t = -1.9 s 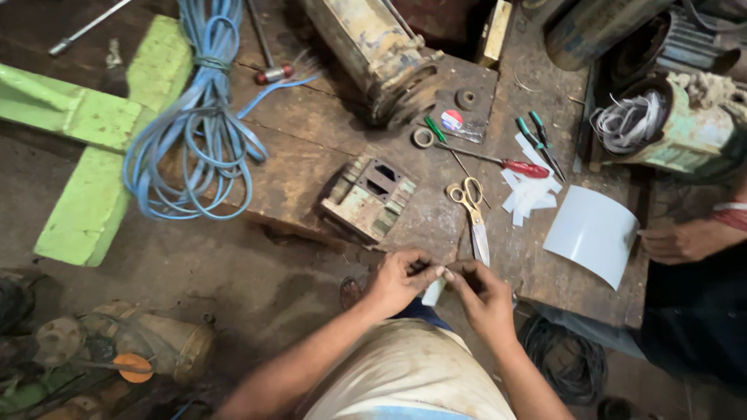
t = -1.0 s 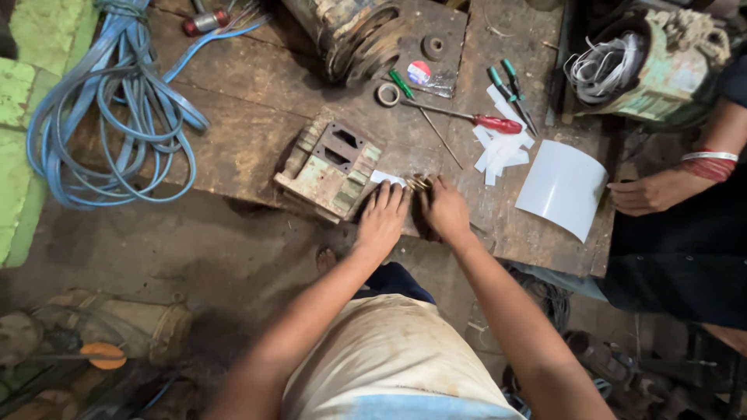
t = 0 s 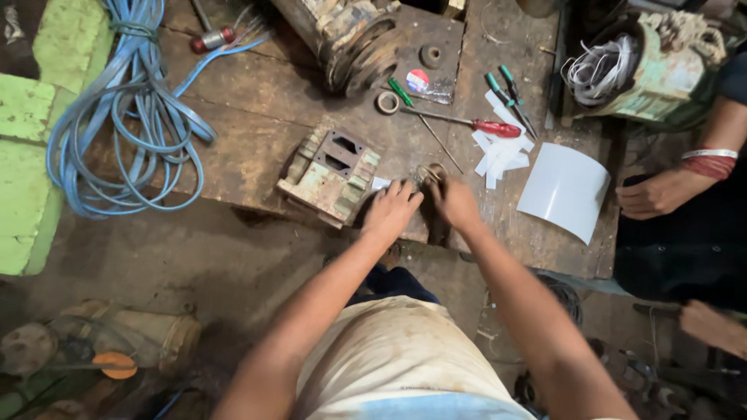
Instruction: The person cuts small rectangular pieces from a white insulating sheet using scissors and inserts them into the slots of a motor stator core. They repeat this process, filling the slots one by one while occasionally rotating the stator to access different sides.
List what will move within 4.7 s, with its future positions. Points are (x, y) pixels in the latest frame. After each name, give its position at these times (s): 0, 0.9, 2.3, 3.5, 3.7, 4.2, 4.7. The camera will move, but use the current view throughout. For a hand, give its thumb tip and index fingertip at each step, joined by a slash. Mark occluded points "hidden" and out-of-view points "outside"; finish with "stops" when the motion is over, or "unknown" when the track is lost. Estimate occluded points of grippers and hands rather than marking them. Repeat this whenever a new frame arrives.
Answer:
brass-handled scissors: (435, 182) (455, 184) (460, 180) stops
worn green motor stator housing: (330, 173) (330, 173) (330, 173) (337, 171) (341, 170) (343, 168) (347, 167)
small white insulating strip: (383, 184) (383, 178) (423, 179) hidden hidden (357, 200) hidden
left hand: (409, 205)/(418, 191) (419, 181)/(417, 175) (415, 177)/(419, 168) (317, 147)/(293, 136) stops
right hand: (427, 179)/(431, 170) (440, 175)/(448, 171) (427, 185)/(436, 166) (344, 193)/(347, 191) (347, 195)/(348, 192) (351, 205)/(360, 191) (347, 203)/(353, 196)

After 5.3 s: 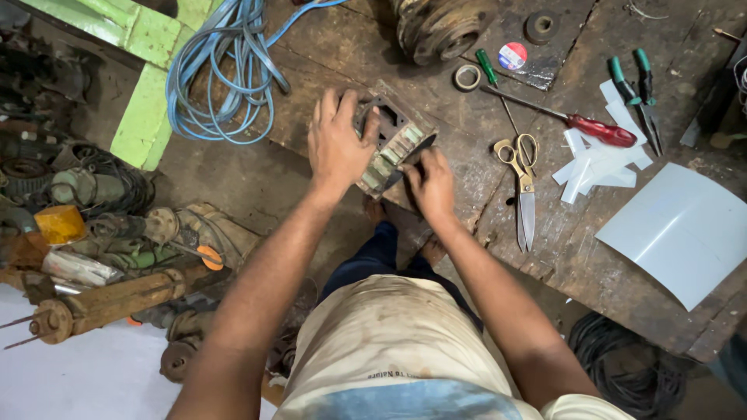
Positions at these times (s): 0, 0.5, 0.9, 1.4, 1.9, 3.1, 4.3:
small white insulating strip: hidden hidden (585, 184) (558, 238) (543, 228) (483, 265) (406, 233)
left hand: (376, 111)/(358, 95) (323, 99)/(347, 120) (333, 120)/(336, 120) (387, 224)/(385, 221) (434, 236)/(433, 231) (461, 262)/(469, 243) (395, 228)/(399, 220)
right hand: (404, 165)/(417, 164) (471, 196)/(481, 195) (564, 212)/(573, 193) (537, 283)/(537, 259) (528, 275)/(539, 253) (513, 269)/(522, 257) (411, 254)/(415, 241)

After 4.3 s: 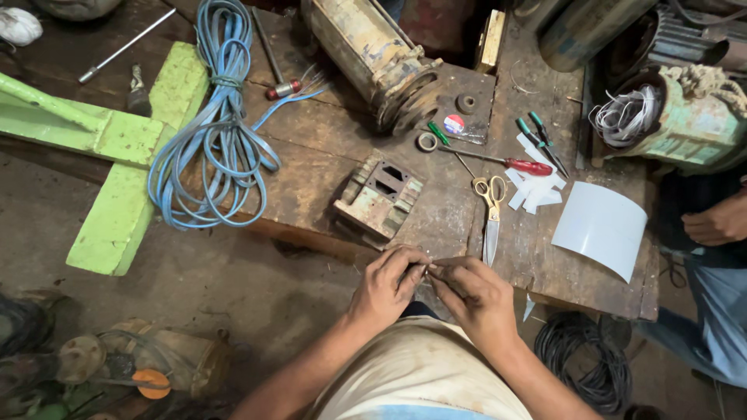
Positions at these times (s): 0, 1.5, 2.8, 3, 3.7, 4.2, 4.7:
brass-handled scissors: (493, 213) (493, 213) (493, 213) (493, 213) (493, 213) (498, 208) (480, 241)
small white insulating strip: (426, 270) (438, 284) (433, 288) (436, 287) (454, 279) (442, 246) (433, 221)
left hand: (419, 266)/(421, 258) (437, 265)/(430, 259) (429, 270)/(438, 265) (442, 272)/(442, 266) (456, 273)/(451, 271) (453, 224)/(454, 220) (442, 247)/(449, 224)
right hand: (436, 285)/(439, 272) (448, 275)/(450, 267) (450, 293)/(455, 281) (454, 280)/(461, 276) (466, 282)/(469, 274) (479, 205)/(508, 192) (460, 229)/(465, 219)

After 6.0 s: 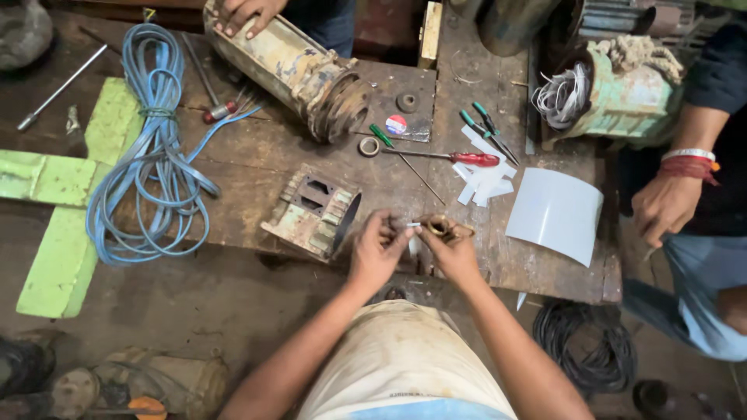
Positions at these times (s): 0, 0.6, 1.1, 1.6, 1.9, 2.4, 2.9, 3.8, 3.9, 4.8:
brass-handled scissors: (447, 231) (416, 213) (422, 235) (419, 193) (426, 200) stops
small white insulating strip: (413, 229) (364, 216) (376, 221) (391, 220) (402, 220) (368, 226) hidden hidden hidden (345, 231)
left hand: (408, 233)/(395, 219) (394, 223)/(393, 216) (388, 247)/(388, 235) (382, 231)/(395, 217) (389, 216)/(388, 209) (349, 221)/(345, 211) (303, 189)/(287, 174) stops
right hand: (418, 229)/(419, 224) (404, 210)/(414, 204) (406, 227)/(401, 218) (415, 200)/(428, 177) (399, 234)/(407, 204) (370, 233)/(371, 218) (341, 219)/(341, 213) (345, 219)/(348, 211) (344, 221)/(345, 207) (345, 236)/(348, 219)

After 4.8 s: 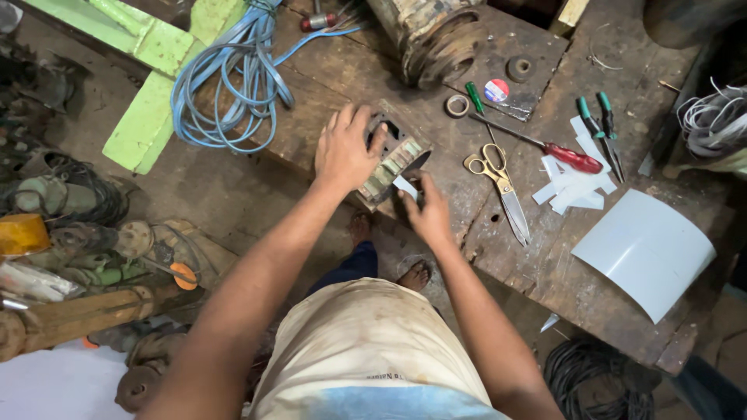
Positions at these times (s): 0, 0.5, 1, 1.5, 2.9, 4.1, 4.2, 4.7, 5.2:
small white insulating strip: hidden hidden hidden hidden hidden (557, 207) (551, 231) (544, 253) (531, 249)
left hand: (384, 128)/(368, 110) (382, 128)/(366, 109) (380, 129)/(365, 109) (380, 129)/(369, 112) (338, 115)/(342, 119) (319, 147)/(322, 144) (317, 175)/(312, 167) (402, 255)/(405, 245) (408, 273)/(412, 264)
right hand: (403, 192)/(412, 176) (393, 186)/(401, 175) (392, 188)/(400, 179) (389, 178)/(394, 175) (391, 191)/(402, 188) (543, 241)/(543, 220) (541, 266)/(541, 247) (518, 296)/(534, 275) (506, 285)/(530, 261)

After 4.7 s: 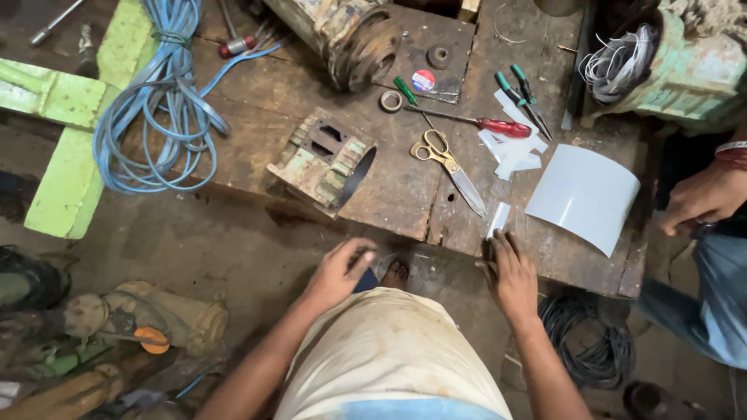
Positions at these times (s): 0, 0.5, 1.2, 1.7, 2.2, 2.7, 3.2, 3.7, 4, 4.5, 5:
small white insulating strip: (498, 220) (486, 220) (391, 275) (356, 286) (372, 282) (383, 278) (362, 277) (359, 290) (380, 265) (404, 235) hidden
left hand: (369, 255)/(369, 244) (379, 270)/(380, 261) (385, 281)/(387, 265) (357, 271)/(364, 264) (368, 273)/(366, 262) (380, 296)/(378, 262) (357, 278)/(358, 268) (368, 268)/(374, 262) (380, 247)/(382, 235) (403, 221)/(401, 216) (394, 182)/(398, 175)
right hand: (485, 266)/(494, 243) (473, 259)/(488, 231) (404, 278)/(412, 272) (374, 290)/(376, 278) (391, 267)/(394, 260) (398, 275)/(402, 270) (375, 284)/(377, 274) (376, 291)/(387, 282) (401, 260)/(409, 251) (418, 227)/(420, 223) (434, 183)/(453, 158)

